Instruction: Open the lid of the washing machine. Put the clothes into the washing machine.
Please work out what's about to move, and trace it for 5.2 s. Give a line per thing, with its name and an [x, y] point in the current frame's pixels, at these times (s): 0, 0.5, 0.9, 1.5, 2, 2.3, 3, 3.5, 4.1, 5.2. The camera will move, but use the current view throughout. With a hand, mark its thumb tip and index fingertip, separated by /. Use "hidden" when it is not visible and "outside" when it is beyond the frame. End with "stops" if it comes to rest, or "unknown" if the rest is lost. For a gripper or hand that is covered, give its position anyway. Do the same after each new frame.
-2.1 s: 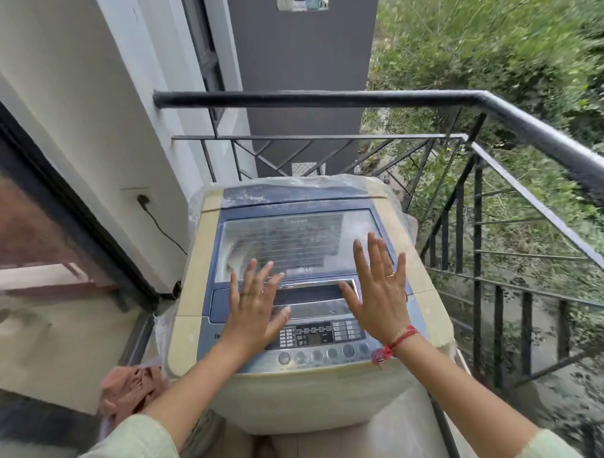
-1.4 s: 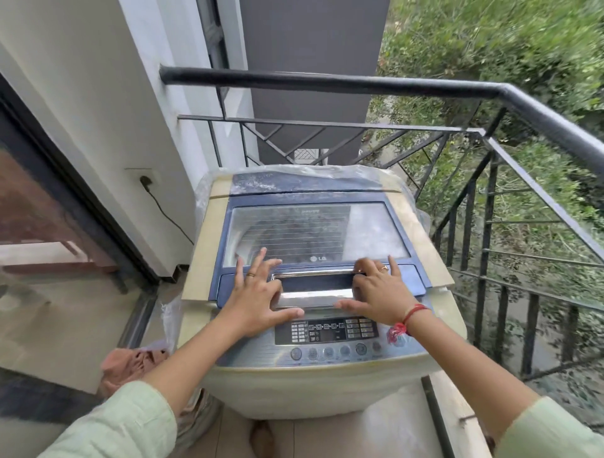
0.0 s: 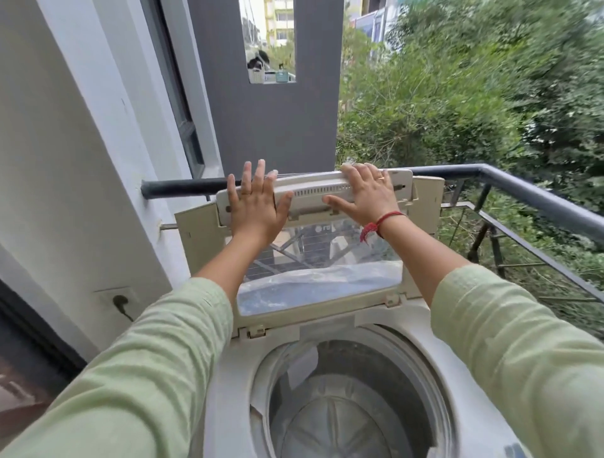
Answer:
white towel: hidden hidden hidden hidden outside outside outside outside outside [319, 374]
left hand: [288, 191]/[272, 172] [273, 228]/[262, 188] [280, 245]/[263, 198] [207, 413]/[185, 367] outside outside outside outside outside [334, 302]/[290, 294]
right hand: [326, 196]/[342, 170] [333, 200]/[353, 164] [324, 213]/[332, 177] [350, 374]/[341, 344] outside outside outside outside outside [376, 420]/[397, 372]

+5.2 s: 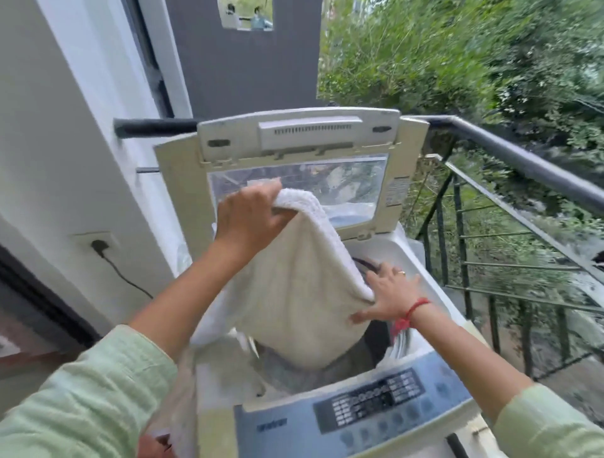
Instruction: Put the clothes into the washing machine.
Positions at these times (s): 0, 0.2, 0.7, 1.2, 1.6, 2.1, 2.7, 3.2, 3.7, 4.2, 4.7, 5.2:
white towel: [297, 283] [320, 269] [317, 324] [319, 353] [306, 355] [306, 355] hidden hidden hidden hidden hidden hidden
large salmon-orange cloth: [156, 446] [156, 446] [156, 446] [156, 446] [156, 446] [156, 446] outside outside outside outside outside outside
left hand: [311, 203]/[272, 204] [313, 215]/[285, 210] [270, 290]/[275, 293] [282, 375]/[280, 376] [262, 317]/[261, 312] outside outside outside outside/[40, 441] outside outside outside
right hand: [345, 314]/[364, 284] [375, 279]/[383, 265] [366, 285]/[355, 288] [377, 361]/[368, 366] [320, 313]/[313, 310] [78, 451]/[68, 439] outside [163, 456]/[166, 454] [84, 387]/[81, 402] [31, 406]/[59, 391] outside/[39, 454] [43, 347]/[39, 373]

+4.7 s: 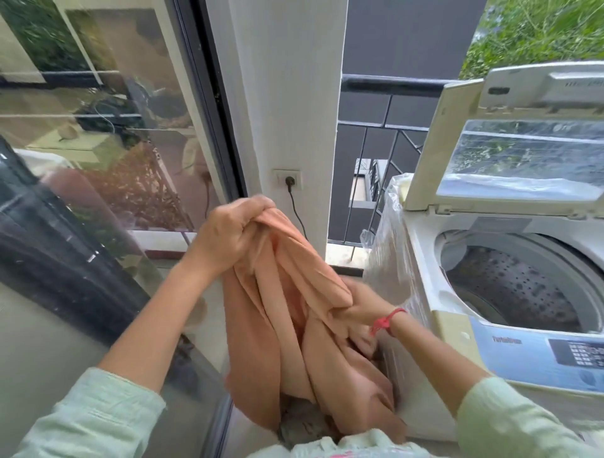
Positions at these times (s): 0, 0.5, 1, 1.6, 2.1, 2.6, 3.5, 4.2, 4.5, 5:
large salmon-orange cloth: [297, 330] [282, 332] [301, 343] [273, 324] [282, 326] [297, 315] [274, 312] [289, 303] [245, 280] [231, 229]
left hand: [262, 218]/[273, 206] [152, 263]/[163, 259] [293, 279]/[286, 242] [222, 216]/[238, 208] [219, 299]/[223, 273] [281, 221]/[301, 223] [246, 273]/[231, 216] [246, 196]/[259, 196] [137, 101]/[161, 106] outside/[25, 112]
right hand: [333, 314]/[329, 297] [368, 221]/[365, 238] [322, 223]/[333, 227] [328, 288]/[331, 283] [338, 224]/[336, 229] [343, 263]/[339, 254] [249, 220]/[278, 233] [312, 307]/[322, 293] [308, 337]/[310, 328] [386, 157]/[378, 149]

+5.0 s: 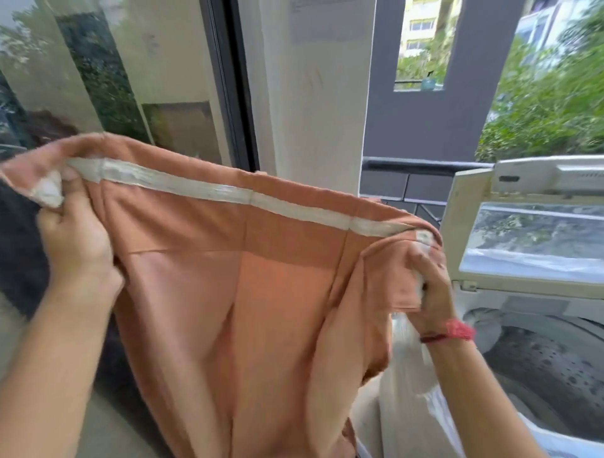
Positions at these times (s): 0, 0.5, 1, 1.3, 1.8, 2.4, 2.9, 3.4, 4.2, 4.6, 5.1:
large salmon-orange cloth: [255, 302] [289, 364] [310, 375] [288, 352] [315, 322] [499, 361] [527, 339] [448, 365] [394, 386] [502, 358] [434, 388]
left hand: [82, 187]/[104, 198] [245, 280]/[265, 277] [315, 322]/[301, 295] [282, 331]/[279, 297] [307, 265]/[335, 254] [540, 278]/[513, 273] [516, 362]/[507, 325] [579, 389]/[550, 348] [425, 385]/[415, 343] [590, 346]/[584, 318] [404, 396]/[376, 357]
right hand: [398, 249]/[391, 241] [322, 282]/[314, 266] [318, 273]/[317, 281] [324, 292]/[316, 288] [340, 254]/[321, 243] [508, 270]/[510, 256] outside [597, 387]/[583, 369] [439, 350]/[423, 345] outside [440, 354]/[427, 325]

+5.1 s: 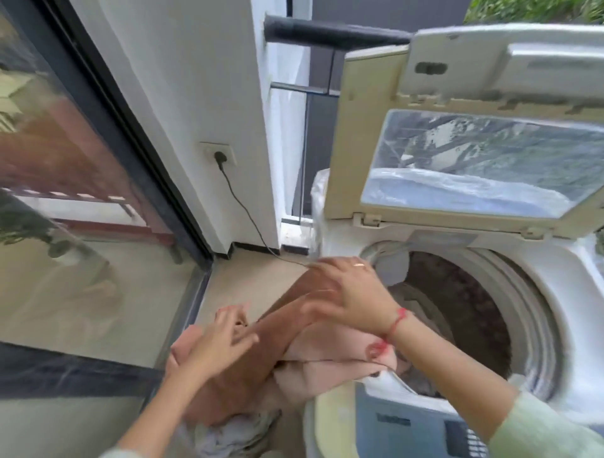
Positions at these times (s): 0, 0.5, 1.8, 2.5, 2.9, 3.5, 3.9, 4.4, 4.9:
large salmon-orange cloth: [288, 354] [301, 325] [324, 313] [363, 290] [349, 295] [436, 284] [417, 347] [424, 343] [424, 343]
left hand: [265, 352]/[251, 305] [271, 323]/[275, 302] [295, 334]/[291, 307] [458, 348]/[450, 322] [334, 300]/[295, 279] [463, 308]/[460, 286] [384, 355]/[372, 343] [348, 296]/[335, 281] [130, 425]/[128, 425]
right hand: [302, 317]/[305, 275] [348, 319]/[339, 311] [319, 299]/[297, 281] [448, 336]/[439, 328] [324, 340]/[328, 263] [483, 321]/[477, 298] [448, 345]/[437, 320] [424, 294]/[414, 273] [204, 371]/[201, 360]

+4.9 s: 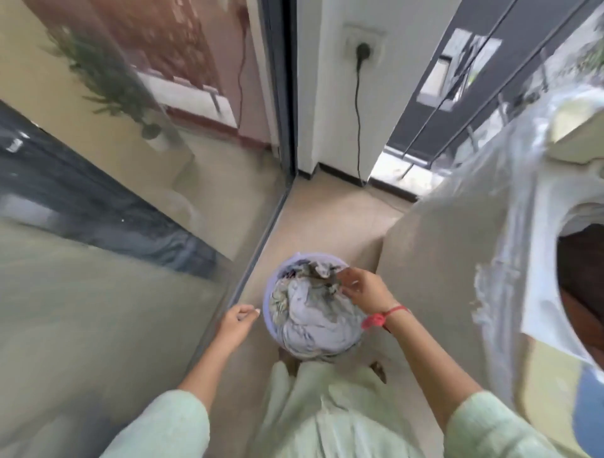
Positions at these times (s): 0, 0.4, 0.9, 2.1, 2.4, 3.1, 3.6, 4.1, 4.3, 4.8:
long light grey cloth: [316, 316] [310, 313] [316, 303] [336, 285] [343, 273] [342, 291] [391, 252] [412, 255] [448, 243] outside
left hand: [258, 316]/[254, 316] [284, 341]/[286, 315] [303, 321]/[310, 290] [292, 310]/[291, 284] [340, 284]/[314, 203] [350, 229]/[333, 213] [340, 90]/[325, 99] [550, 48]/outside [353, 151]/[335, 122] outside
right hand: [343, 291]/[337, 280] [327, 352]/[324, 321] [344, 292]/[338, 286] [373, 244]/[373, 248] [407, 258]/[393, 252] [392, 261]/[399, 209] [500, 226]/[496, 195] [508, 148]/[523, 95] outside outside

